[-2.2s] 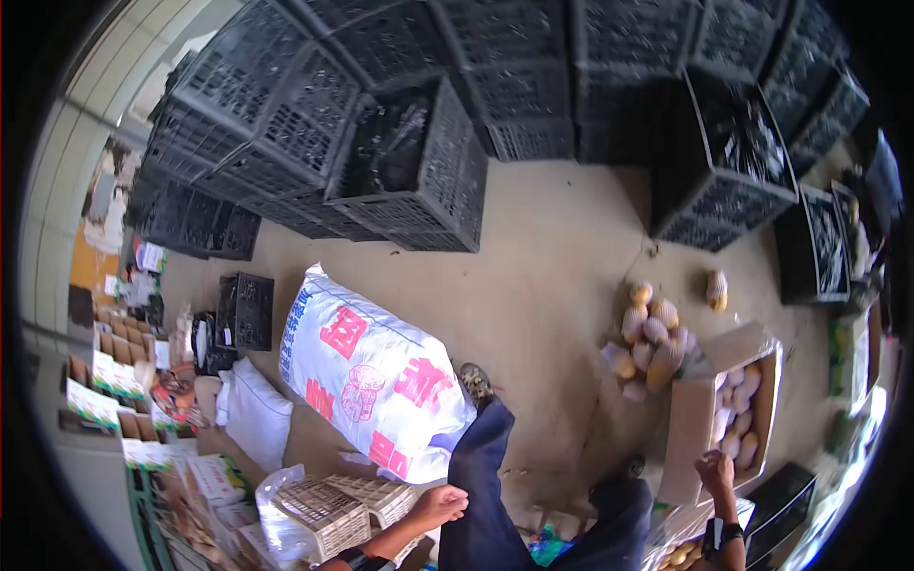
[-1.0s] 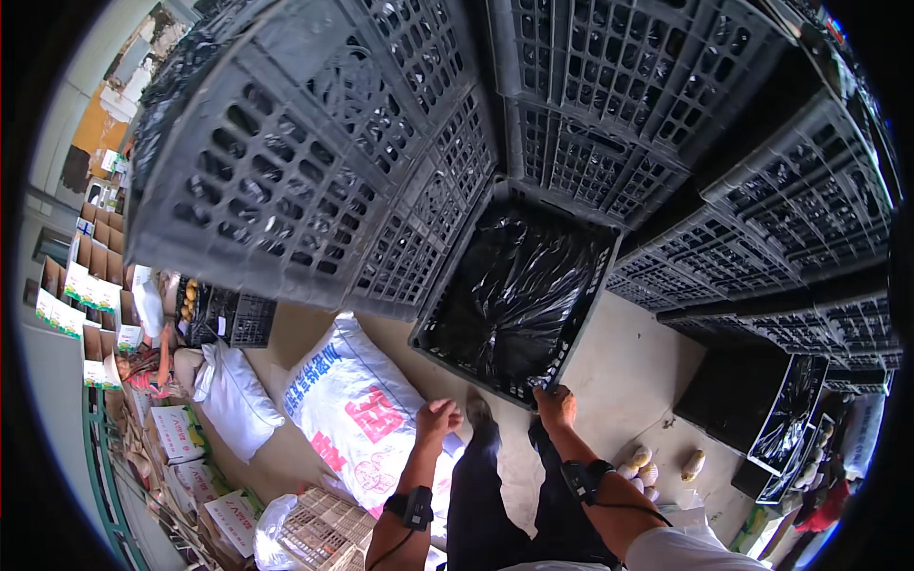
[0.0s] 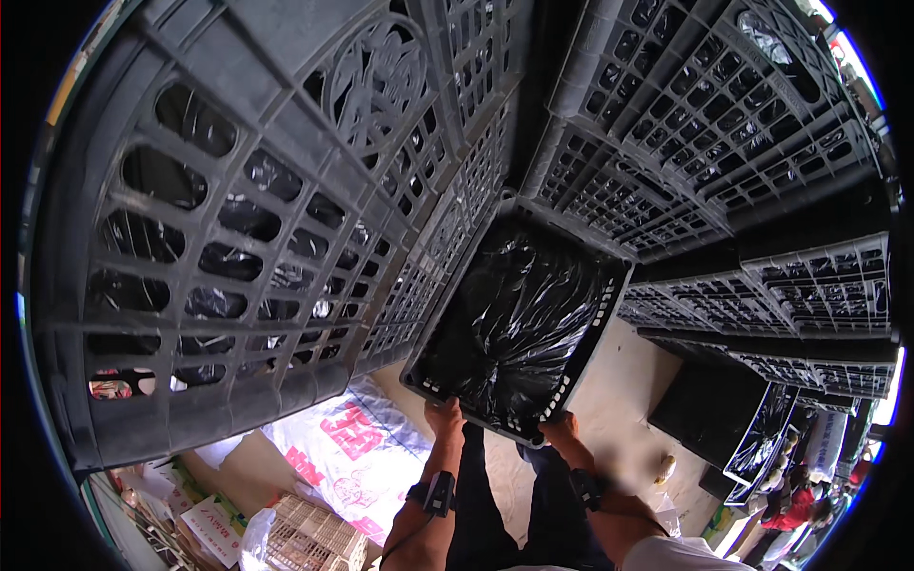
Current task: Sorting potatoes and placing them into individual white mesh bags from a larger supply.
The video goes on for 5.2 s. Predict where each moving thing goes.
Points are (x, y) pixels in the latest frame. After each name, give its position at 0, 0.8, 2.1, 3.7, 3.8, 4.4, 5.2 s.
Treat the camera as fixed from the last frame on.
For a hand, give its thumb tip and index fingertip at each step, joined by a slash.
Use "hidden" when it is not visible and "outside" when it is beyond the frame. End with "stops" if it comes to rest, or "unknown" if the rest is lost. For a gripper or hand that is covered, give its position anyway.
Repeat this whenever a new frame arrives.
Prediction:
black plastic crate: (520, 323) (519, 352) (509, 429) (536, 463) (535, 463) (515, 451) (508, 448)
black plastic liner bag: (520, 320) (521, 349) (506, 438) (538, 466) (539, 466) (527, 457) (513, 449)
small wooden folding stool: outside outside outside outside outside outside (465, 564)
left hand: (456, 397)/(438, 389) (460, 441)/(452, 435) (438, 464)/(440, 466) (469, 501)/(465, 497) (468, 500)/(464, 496) (463, 491)/(467, 487) (450, 493)/(455, 489)
right hand: (539, 423)/(546, 420) (541, 451)/(550, 449) (588, 353)/(594, 359) (591, 541)/(588, 542) (587, 542)/(584, 543) outside outside

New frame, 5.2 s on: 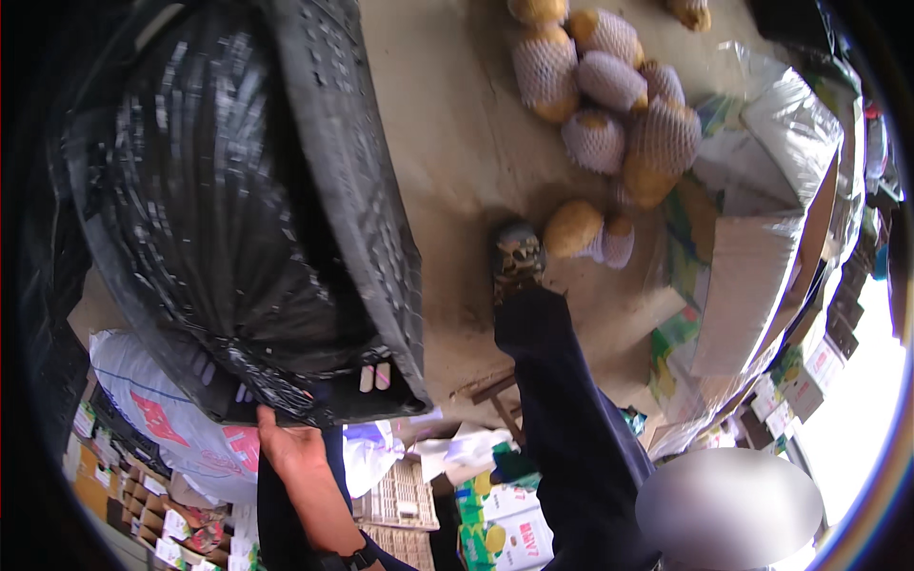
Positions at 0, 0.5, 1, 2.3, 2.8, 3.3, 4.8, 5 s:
black plastic crate: (257, 221) (246, 232) (285, 283) (279, 287) (279, 287) (279, 287) (273, 275) (272, 274)
black plastic liner bag: (214, 228) (241, 252) (283, 314) (272, 315) (272, 315) (272, 315) (278, 263) (275, 259)
yellow potato: (573, 228) (573, 228) (573, 228) (502, 386) (505, 415) (483, 383) hidden hidden
white foam mesh sleeve: (596, 246) (596, 246) (597, 246) outside (547, 563) (524, 530) hidden hidden
left hand: (260, 398)/(267, 380) (322, 387)/(321, 386) (364, 371)/(362, 361) outside/(518, 548) (541, 557)/(515, 520) (517, 482)/(501, 445) (385, 362)/(353, 358) (386, 356)/(373, 358)
right hand: (586, 435)/(589, 424) (578, 379)/(580, 360) (586, 238)/(598, 214) outside/(577, 561) (551, 538)/(545, 532) (537, 522)/(535, 529) (527, 367)/(517, 338) (441, 347)/(437, 330)

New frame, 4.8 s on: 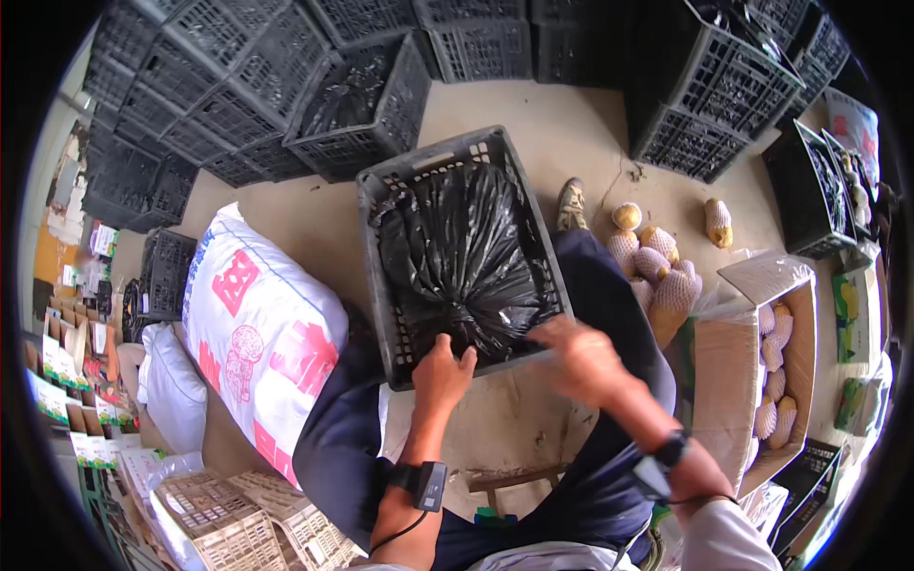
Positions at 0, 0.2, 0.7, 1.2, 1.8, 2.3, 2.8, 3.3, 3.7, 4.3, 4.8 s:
black plastic crate: (461, 257) (464, 255) (485, 324) stops
black plastic liner bag: (461, 260) (463, 256) (486, 317) (483, 314) (484, 319) (484, 316) (483, 321) (483, 319) (486, 318) (482, 322) (483, 326)
left hand: (473, 347)/(449, 343) (475, 346)/(459, 352) (485, 394)/(461, 372) (486, 383)/(484, 370) (482, 389)/(485, 384) (483, 391)/(477, 388) (483, 393)/(482, 388) (485, 397)/(478, 395) (490, 394)/(488, 389) (485, 394)/(481, 385) (491, 400)/(488, 388)
right hand: (566, 356)/(568, 334) (508, 365)/(512, 353) (535, 429)/(540, 418) (503, 393)/(500, 375) (497, 399)/(492, 382) (501, 409)/(502, 393) (507, 413)/(508, 397) (504, 410)/(501, 396) (508, 405)/(506, 391) (506, 403)/(506, 394) (508, 391)/(503, 395)

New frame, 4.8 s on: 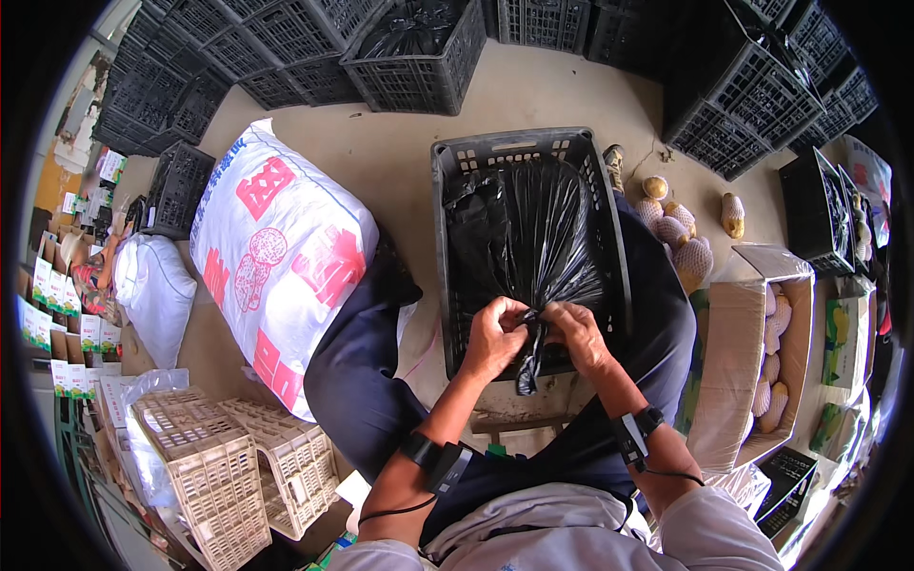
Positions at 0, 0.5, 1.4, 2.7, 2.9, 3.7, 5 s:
left hand: (527, 323)/(525, 311) (530, 360)/(527, 332) (508, 367)/(501, 358) (497, 341)/(502, 345) (515, 331)/(521, 338) (512, 338)/(504, 336) (518, 344)/(507, 345)
right hand: (547, 313)/(540, 319) (539, 349)/(526, 323) (534, 333)/(529, 316) (536, 307)/(520, 290) (534, 314)/(521, 291) (548, 320)/(540, 297) (541, 265)/(545, 291)

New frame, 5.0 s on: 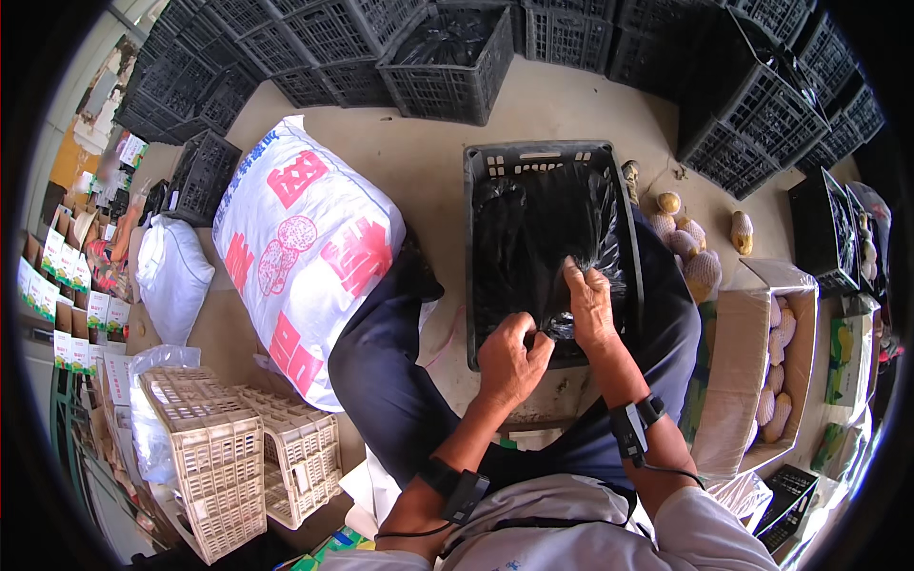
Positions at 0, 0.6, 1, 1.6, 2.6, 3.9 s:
black plastic liner bag: (547, 250) (548, 250) (530, 256) (529, 227) (544, 207) (541, 286)
left hand: (539, 335)/(529, 335) (508, 265)/(513, 271) (416, 228)/(421, 232) (454, 226)/(448, 212) (459, 156)/(460, 147) (484, 219)/(474, 205)
right hand: (563, 262)/(565, 287) (541, 275)/(563, 276) (608, 373)/(621, 363) (582, 210)/(577, 199) (628, 145)/(619, 137) (606, 264)/(610, 245)

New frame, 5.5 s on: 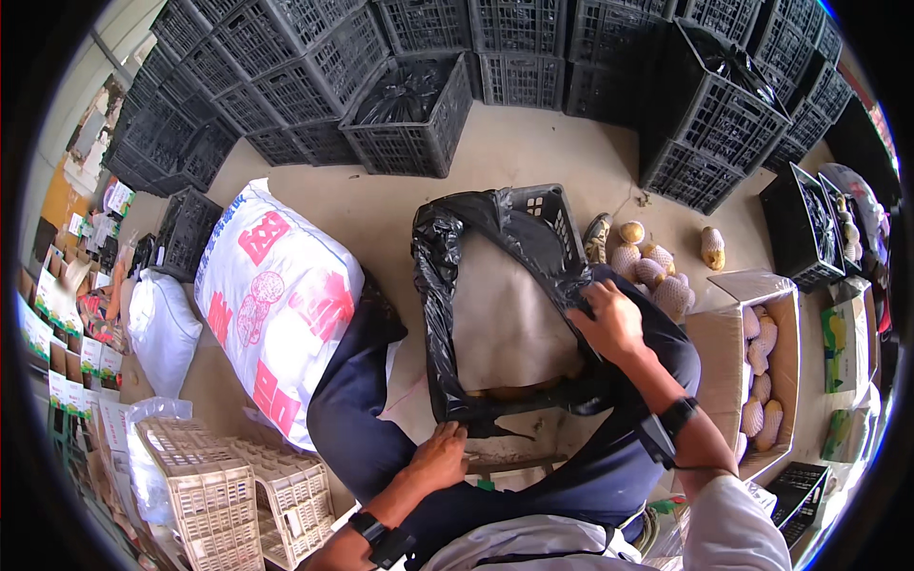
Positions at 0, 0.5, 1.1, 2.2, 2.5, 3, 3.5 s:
sheet of pale paper: (507, 317) (507, 317) (507, 317) (507, 317) (501, 303) (314, 409) (367, 497)
large yellow potato: hidden hidden hidden hidden hidden (503, 306) (536, 289)
left hand: (464, 460)/(460, 433) (448, 377)/(439, 352) (448, 291)/(424, 258) (440, 292)/(408, 261) (478, 329)/(455, 303) (269, 466)/(271, 450) (334, 520)/(317, 513)
right hand: (572, 318)/(585, 298) (555, 243)/(558, 239) (562, 199)/(565, 202) (548, 274)/(565, 258) (489, 308)/(482, 286) (472, 372)/(455, 354) (537, 305)/(557, 274)

